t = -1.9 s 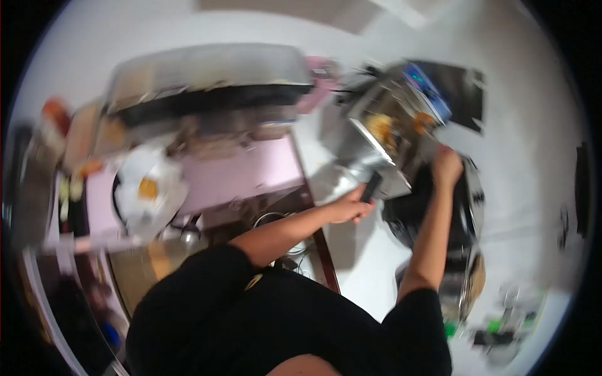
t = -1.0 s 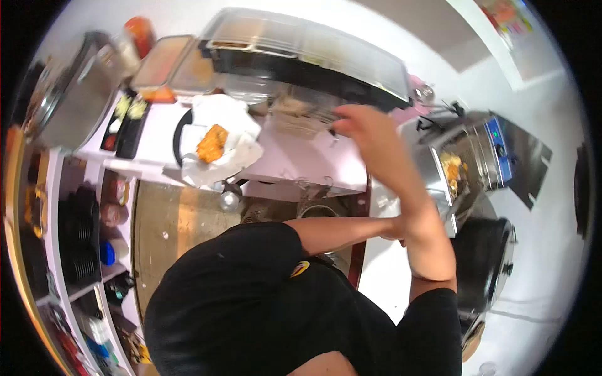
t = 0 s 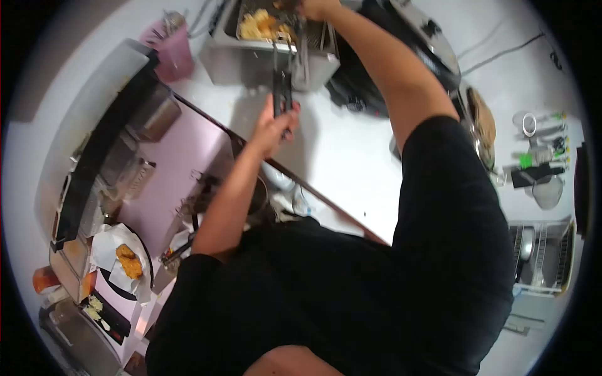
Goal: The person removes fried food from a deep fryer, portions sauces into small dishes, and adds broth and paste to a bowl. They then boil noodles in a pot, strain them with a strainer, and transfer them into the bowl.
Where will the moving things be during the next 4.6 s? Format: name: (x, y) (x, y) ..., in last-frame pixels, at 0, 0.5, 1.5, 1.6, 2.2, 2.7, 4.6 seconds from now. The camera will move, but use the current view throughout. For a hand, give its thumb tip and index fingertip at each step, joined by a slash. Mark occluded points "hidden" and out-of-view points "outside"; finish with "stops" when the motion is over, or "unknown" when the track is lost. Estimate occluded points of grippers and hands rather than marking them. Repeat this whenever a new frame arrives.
metal tongs: (288, 6) (230, 43) (101, 233) (105, 260) (93, 274) (113, 269) hidden
breaded fried cutlet: hidden hidden (117, 241) (126, 258) (132, 255) stops
wire fryer basket with black handle: (271, 23) (262, 22) (244, 18) stops

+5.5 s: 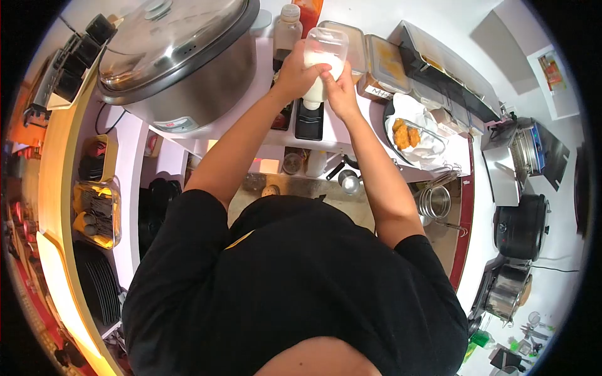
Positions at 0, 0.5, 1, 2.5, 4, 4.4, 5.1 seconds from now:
mayonnaise squeeze bottle: (322, 64) (328, 58) (325, 59) (404, 89) (420, 173) (421, 173) (429, 158)
left hand: (328, 67)/(316, 47) (331, 63)/(319, 44) (331, 63)/(319, 44) (339, 18)/(340, 12) (291, 33)/(291, 36) (291, 22)/(292, 26) (314, 21)/(319, 23)
right hand: (322, 69)/(331, 58) (325, 67)/(335, 55) (325, 64)/(335, 54) (428, 101)/(418, 90) (446, 177)/(439, 167) (446, 177)/(439, 167) (455, 168)/(447, 155)

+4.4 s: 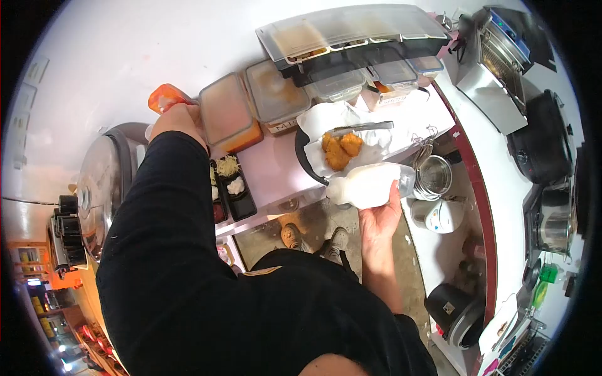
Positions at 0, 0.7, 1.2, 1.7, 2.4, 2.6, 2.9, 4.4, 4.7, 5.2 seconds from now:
mayonnaise squeeze bottle: (373, 185) (366, 177) (340, 141) (308, 145) (332, 195) (331, 196) (326, 223) (312, 221) (277, 263) (296, 296)
clear plastic bottle cap: hidden (184, 113) (224, 111) (260, 160) (276, 168) (275, 180) (269, 190) (262, 202) (220, 237) (220, 264)
left hand: (180, 114)/(184, 114) (184, 110)/(191, 105) (227, 116)/(232, 109) (232, 154)/(264, 152) (249, 160)/(276, 148) (252, 166)/(275, 154) (247, 171)/(278, 168) (237, 185)/(266, 196) (206, 238)/(223, 209) (190, 271)/(219, 225)
right hand: (398, 183)/(387, 171) (397, 173)/(383, 158) (381, 131)/(364, 117) (357, 122)/(339, 110) (379, 176)/(375, 153) (370, 180)/(387, 156) (351, 208)/(373, 173) (397, 189)/(426, 140) (395, 249)/(454, 166) (371, 296)/(428, 290)

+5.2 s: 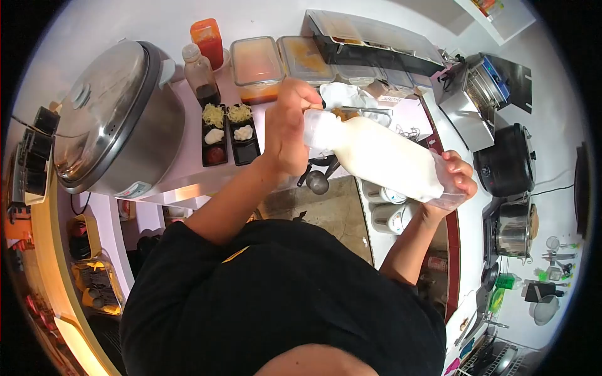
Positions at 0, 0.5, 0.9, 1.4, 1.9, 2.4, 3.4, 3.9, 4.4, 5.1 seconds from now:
mayonnaise squeeze bottle: (388, 158) (372, 144) (361, 143) (345, 147) (346, 133) (241, 32) (218, 42) stops
clear plastic bottle cap: (313, 129) (319, 118) (324, 112) (321, 106) (294, 95) (207, 49) hidden hidden hidden hidden
ketchup squeeze bottle: (207, 41) (207, 41) (207, 41) (207, 41) (207, 41) (207, 41) (192, 40) outside (246, 5) (343, 47)
left hand: (296, 116)/(313, 101) (317, 88)/(314, 106) (326, 83)/(323, 100) (330, 83)/(330, 96) (285, 78)/(301, 75) (205, 169)/(214, 165) (170, 193)/(173, 186) (188, 143)/(186, 133) unknown
right hand: (415, 193)/(457, 178) (407, 168)/(418, 150) (396, 158)/(381, 154) (377, 163)/(356, 166) (383, 155)/(374, 154) (246, 17)/outside (186, 34)/(201, 25) outside unknown

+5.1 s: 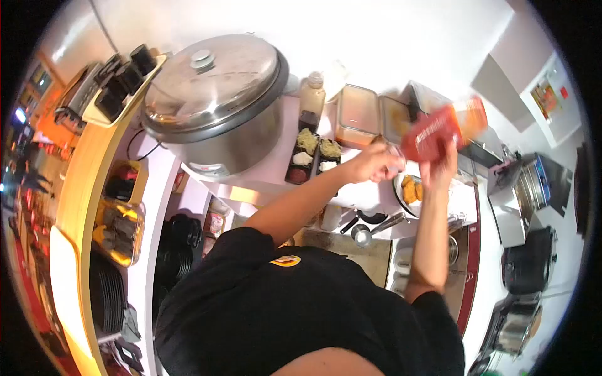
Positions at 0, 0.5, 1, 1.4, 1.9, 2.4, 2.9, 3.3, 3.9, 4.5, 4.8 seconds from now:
ketchup squeeze bottle: (440, 131) (404, 190) (430, 192) (418, 211) (419, 213) (422, 204) (422, 203) (434, 206) (436, 192) (376, 151) (375, 152)
left hand: (400, 160)/(402, 163) (382, 215)/(377, 186) (378, 191)/(378, 196) (389, 197)/(382, 195) (389, 200)/(380, 197) (384, 187)/(382, 182) (386, 185)/(379, 183) (391, 179)/(386, 178) (403, 174)/(405, 180) (413, 161)/(407, 152) (409, 158)/(403, 153)
right hand: (455, 131)/(447, 111) (418, 181)/(413, 176) (445, 198)/(438, 175) (441, 211)/(432, 198) (442, 214)/(431, 200) (442, 203)/(436, 195) (441, 198)/(434, 191) (445, 204)/(440, 189) (443, 182)/(453, 179) (424, 185)/(422, 175) (425, 184)/(419, 175)

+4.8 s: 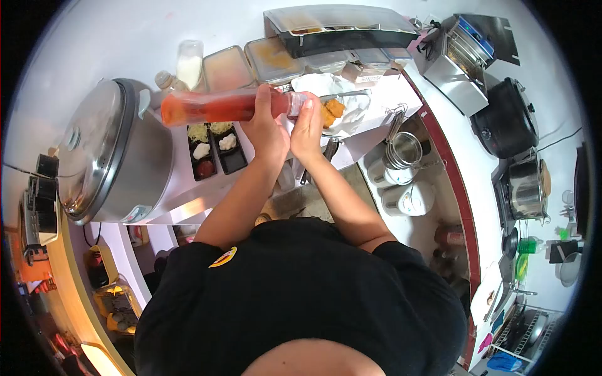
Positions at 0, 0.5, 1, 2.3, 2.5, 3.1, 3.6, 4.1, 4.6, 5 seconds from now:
ketchup squeeze bottle: (230, 106) (224, 106) (233, 80) (210, 96) (209, 111) (205, 117) (210, 104) (285, 91) (255, 73) (243, 64)
left hand: (264, 88)/(260, 87) (278, 85)/(261, 83) (284, 74)/(265, 76) (219, 134)/(211, 95) (213, 132)/(205, 110) (207, 134)/(201, 121) (203, 127)/(197, 113) (178, 135)/(232, 113) (194, 112)/(179, 90) (170, 68)/(201, 32)
right hand: (309, 101)/(300, 95) (307, 91)/(290, 86) (314, 97)/(305, 88) (212, 116)/(208, 89) (212, 125)/(213, 102) (205, 130)/(206, 110) (210, 119)/(211, 97) (289, 85)/(285, 76) (249, 72)/(254, 63) (259, 60)/(259, 54)

